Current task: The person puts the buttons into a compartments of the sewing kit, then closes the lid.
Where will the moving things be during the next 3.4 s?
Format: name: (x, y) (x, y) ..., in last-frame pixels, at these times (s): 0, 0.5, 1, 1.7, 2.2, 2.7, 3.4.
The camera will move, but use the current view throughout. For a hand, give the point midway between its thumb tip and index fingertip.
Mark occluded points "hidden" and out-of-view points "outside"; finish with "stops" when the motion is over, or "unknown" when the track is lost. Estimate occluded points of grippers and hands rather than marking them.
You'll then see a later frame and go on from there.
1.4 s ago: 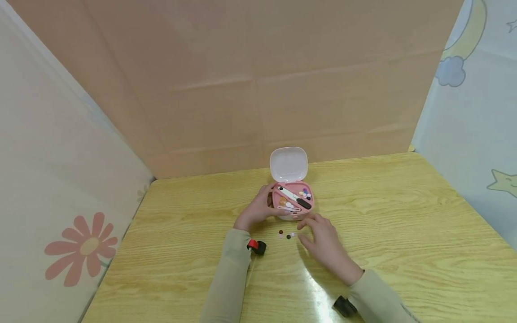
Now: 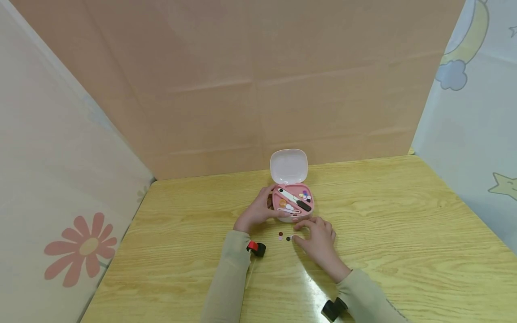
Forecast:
white button: (292, 236) (292, 236) (292, 236) (292, 236) (293, 237) (296, 235) (314, 206)
right hand: (298, 237) (297, 237) (297, 237) (298, 239) (299, 240) (301, 236) (321, 208)

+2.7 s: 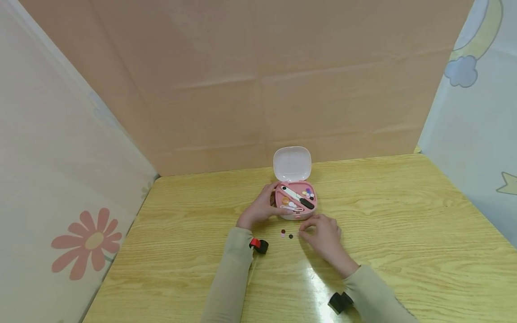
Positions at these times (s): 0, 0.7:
white button: (299, 233) (318, 204)
right hand: (304, 234) (324, 206)

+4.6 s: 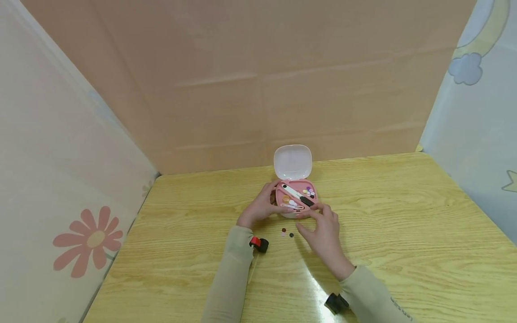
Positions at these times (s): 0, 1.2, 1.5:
right hand: (302, 225) (298, 235) (298, 236)

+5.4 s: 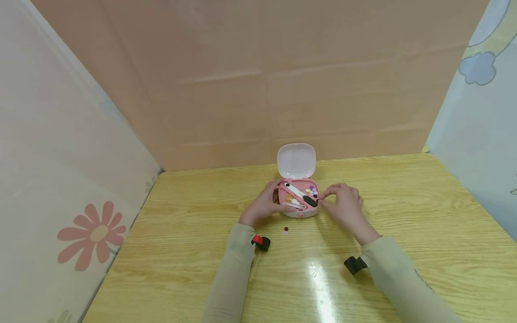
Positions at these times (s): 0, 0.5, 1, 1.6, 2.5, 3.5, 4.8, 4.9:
dark green button: (318, 200) (313, 193) (312, 189) stops
right hand: (326, 202) (321, 195) (321, 190) (319, 190) (317, 188) (313, 194) (305, 217) (305, 219)

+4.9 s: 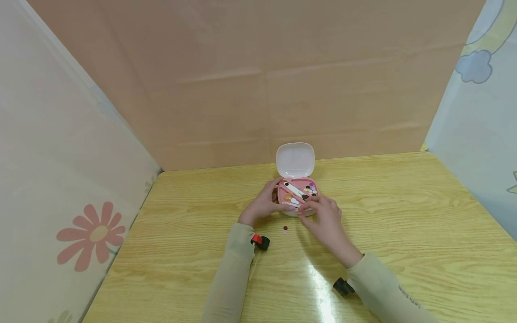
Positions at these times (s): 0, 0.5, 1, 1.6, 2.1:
right hand: (304, 218) (303, 224) (297, 230) (293, 233) (290, 235)

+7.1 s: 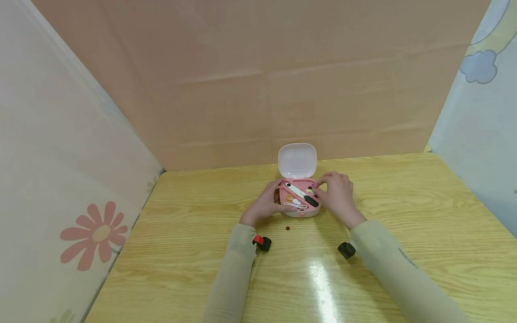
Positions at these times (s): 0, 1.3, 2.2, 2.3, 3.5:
right hand: (319, 190) (319, 193) (311, 212) (310, 214) (296, 231)

